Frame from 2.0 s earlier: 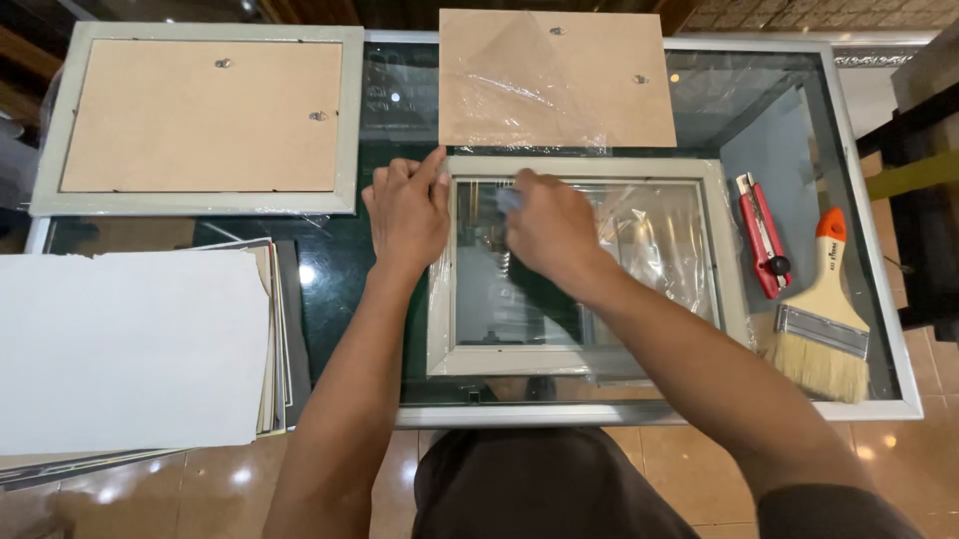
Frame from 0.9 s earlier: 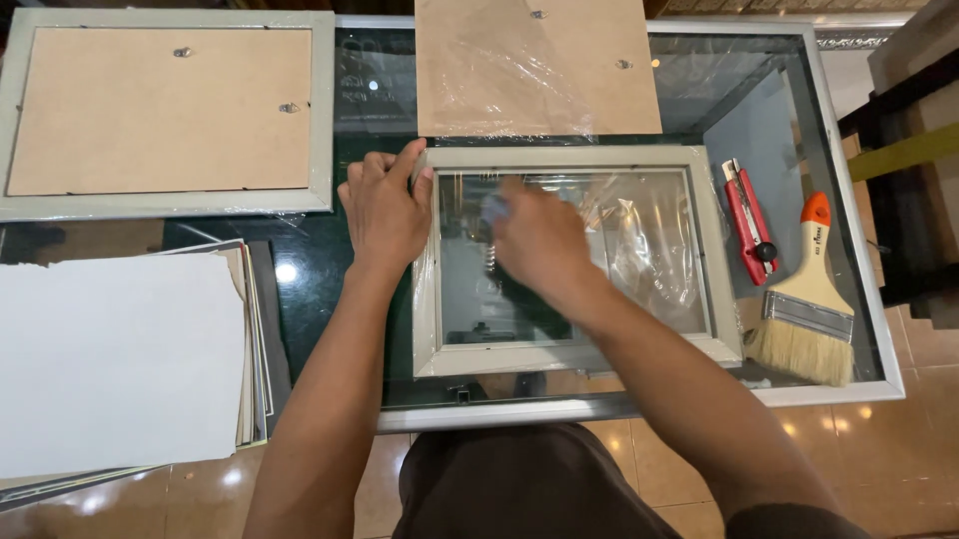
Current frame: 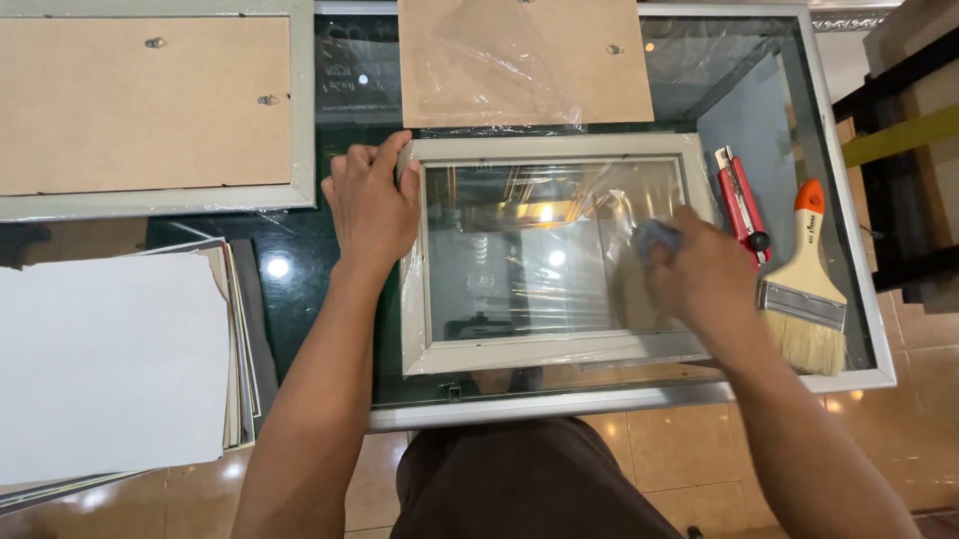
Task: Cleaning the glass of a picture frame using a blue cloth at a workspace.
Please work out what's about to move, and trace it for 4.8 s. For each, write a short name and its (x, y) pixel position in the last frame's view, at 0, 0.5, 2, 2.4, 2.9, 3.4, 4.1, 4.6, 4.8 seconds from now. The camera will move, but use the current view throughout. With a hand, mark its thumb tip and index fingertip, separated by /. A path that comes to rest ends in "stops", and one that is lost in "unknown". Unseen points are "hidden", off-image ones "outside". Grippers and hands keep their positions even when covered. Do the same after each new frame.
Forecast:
blue cleaning cloth: (655, 238) (430, 284) (624, 172) (654, 210) (633, 296) (453, 299) (456, 277) (656, 236) (608, 224)
right hand: (659, 253)/(669, 233) (451, 300)/(439, 278) (629, 179)/(624, 160) (659, 215)/(657, 201) (637, 301)/(634, 283) (471, 302)/(462, 295) (483, 279)/(469, 269) (665, 245)/(663, 223) (623, 242)/(624, 216)

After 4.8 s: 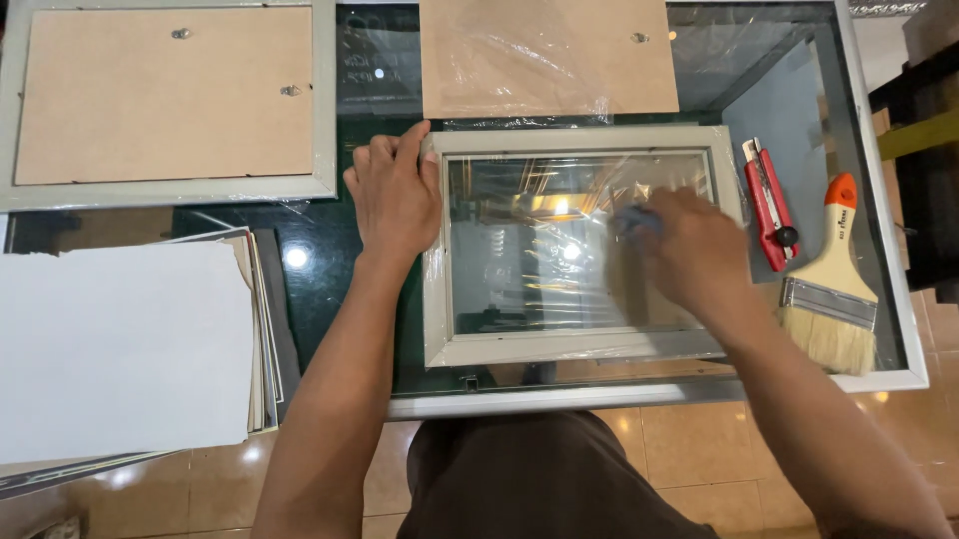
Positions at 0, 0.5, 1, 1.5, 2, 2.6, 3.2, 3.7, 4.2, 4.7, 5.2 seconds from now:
blue cleaning cloth: (634, 222) (581, 202) (556, 207) (479, 176) (697, 174) (456, 170) (600, 227) (649, 185) (473, 196) (696, 192) (459, 317)
left hand: (427, 157)/(425, 131) (428, 158)/(428, 133) (428, 158)/(428, 137) (435, 163)/(423, 136) (437, 163)/(426, 137) (432, 159)/(429, 136) (431, 166)/(410, 127) (501, 396)/(418, 265) (496, 382)/(426, 268) (492, 375)/(429, 265) (491, 372)/(425, 262)
right hand: (649, 241)/(650, 214) (587, 222)/(584, 200) (568, 221)/(567, 198) (491, 193)/(495, 172) (702, 187)/(715, 172) (471, 178)/(462, 160) (605, 244)/(614, 221) (654, 199)/(664, 182) (485, 204)/(478, 184) (699, 199)/(697, 191) (471, 323)/(473, 313)

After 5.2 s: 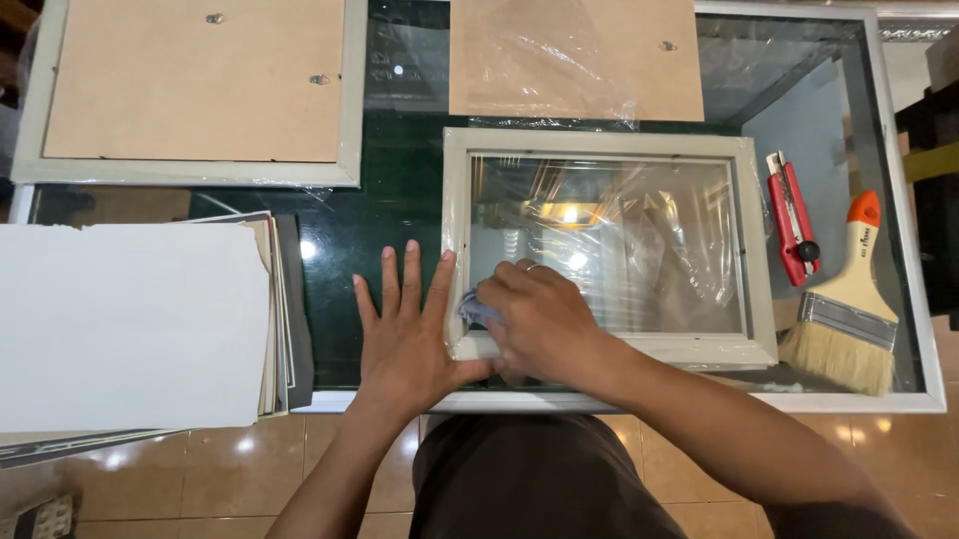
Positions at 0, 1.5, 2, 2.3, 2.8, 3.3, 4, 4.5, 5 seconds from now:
blue cleaning cloth: (477, 310) (699, 289) (480, 303) (653, 295) (485, 281) (640, 214) (652, 179) (572, 180) (709, 194)
right hand: (488, 317)/(491, 306) (699, 301)/(704, 282) (508, 317)/(499, 306) (659, 301)/(657, 287) (498, 291)/(498, 273) (657, 226)/(664, 216) (657, 194)/(667, 178) (580, 183)/(574, 182) (711, 199)/(710, 182)

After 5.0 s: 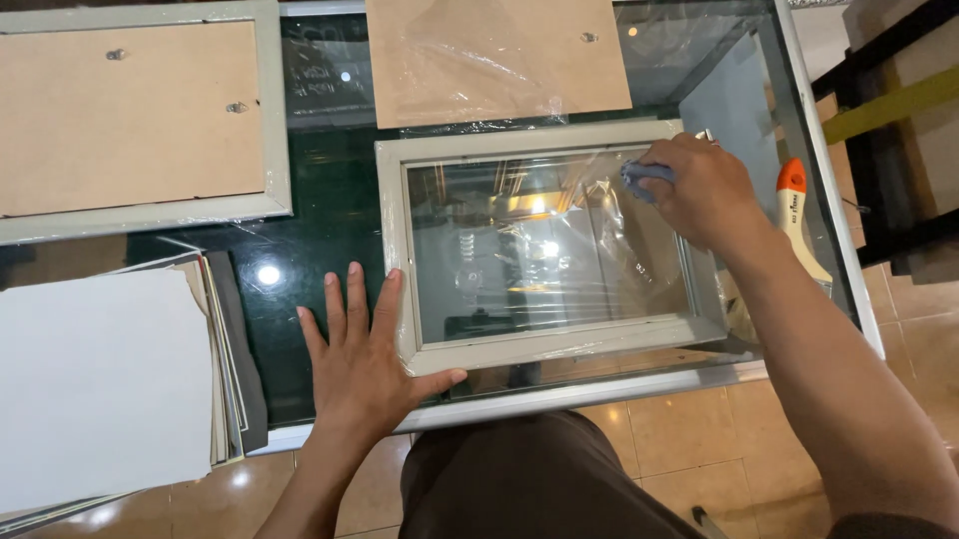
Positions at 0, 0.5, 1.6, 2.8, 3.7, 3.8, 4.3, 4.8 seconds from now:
blue cleaning cloth: (644, 178) (662, 301) (568, 255) (576, 176) (416, 214) (425, 275) (646, 197) (468, 188)
right hand: (647, 183)/(644, 166) (668, 310)/(662, 287) (570, 259)/(581, 254) (576, 181)/(586, 177) (421, 218)/(421, 203) (433, 278)/(436, 272) (652, 205)/(664, 198) (477, 185)/(484, 189)

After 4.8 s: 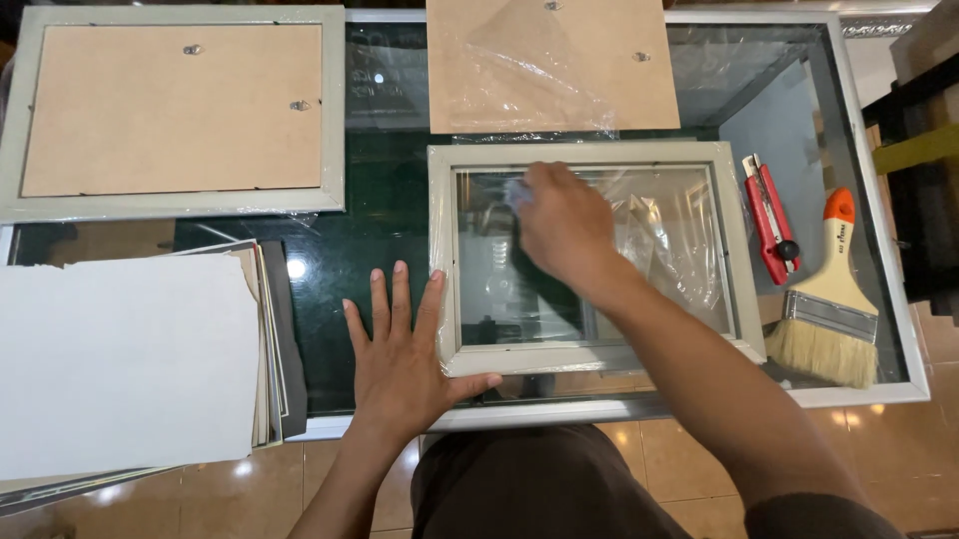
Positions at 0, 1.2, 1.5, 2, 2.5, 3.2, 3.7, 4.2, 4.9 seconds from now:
blue cleaning cloth: (517, 193) (618, 193) (469, 291) (544, 257) (684, 175) (621, 316) (601, 314) (566, 320) (573, 255)
right hand: (527, 191)/(531, 195) (622, 194)/(633, 199) (477, 299)/(486, 290) (558, 267)/(558, 262) (692, 181)/(689, 171) (634, 327)/(615, 309) (613, 323)/(597, 308) (575, 334)/(574, 315) (586, 299)/(582, 276)

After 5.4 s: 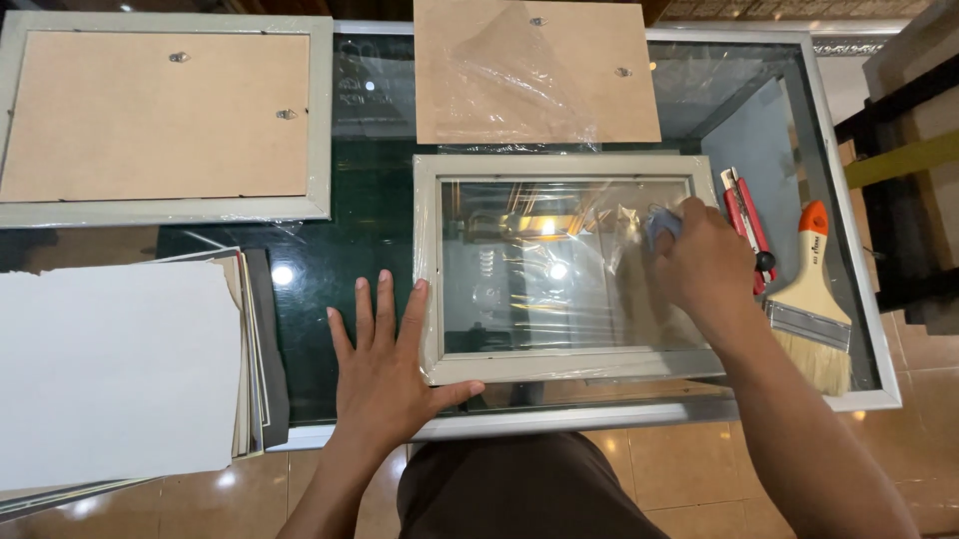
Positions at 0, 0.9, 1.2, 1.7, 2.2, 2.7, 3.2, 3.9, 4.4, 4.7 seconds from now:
blue cleaning cloth: (661, 225) (578, 182) (477, 198) (457, 302) (514, 360) (554, 326) (509, 356) (446, 205) (461, 177) (483, 185)
left hand: (483, 384)/(421, 283) (480, 384)/(422, 283) (483, 386)/(424, 282) (488, 386)/(420, 281) (500, 376)/(484, 366) (473, 360)/(465, 370) (512, 371)/(500, 313) (442, 207)/(422, 181) (456, 196)/(448, 193) (482, 201)/(468, 191)
right hand: (670, 238)/(683, 228) (584, 194)/(595, 182) (487, 206)/(493, 195) (474, 318)/(465, 290) (506, 387)/(509, 335) (571, 355)/(578, 317) (511, 393)/(501, 349) (711, 199)/(726, 176) (713, 193)/(706, 170) (726, 198)/(708, 171)

